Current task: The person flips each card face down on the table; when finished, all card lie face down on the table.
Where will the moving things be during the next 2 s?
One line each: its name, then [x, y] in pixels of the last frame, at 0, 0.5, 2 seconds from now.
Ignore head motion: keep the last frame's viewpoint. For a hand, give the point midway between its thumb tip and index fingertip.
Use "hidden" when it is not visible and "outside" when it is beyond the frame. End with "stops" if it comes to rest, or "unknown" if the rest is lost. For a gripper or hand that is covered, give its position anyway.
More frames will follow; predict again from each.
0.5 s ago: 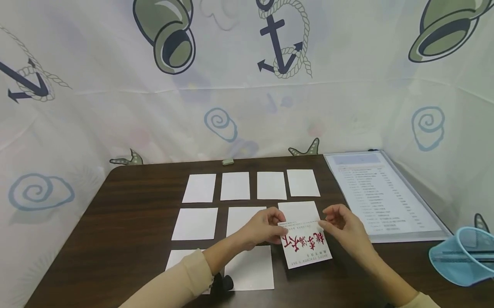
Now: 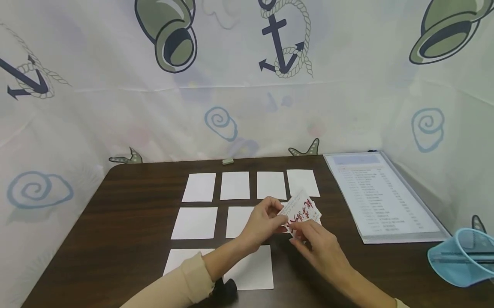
white card with red calligraphy on one side: [299, 212] [291, 207] [308, 256]
left hand: [279, 214] [261, 200] [278, 250]
right hand: [285, 233] [305, 209] [317, 247]

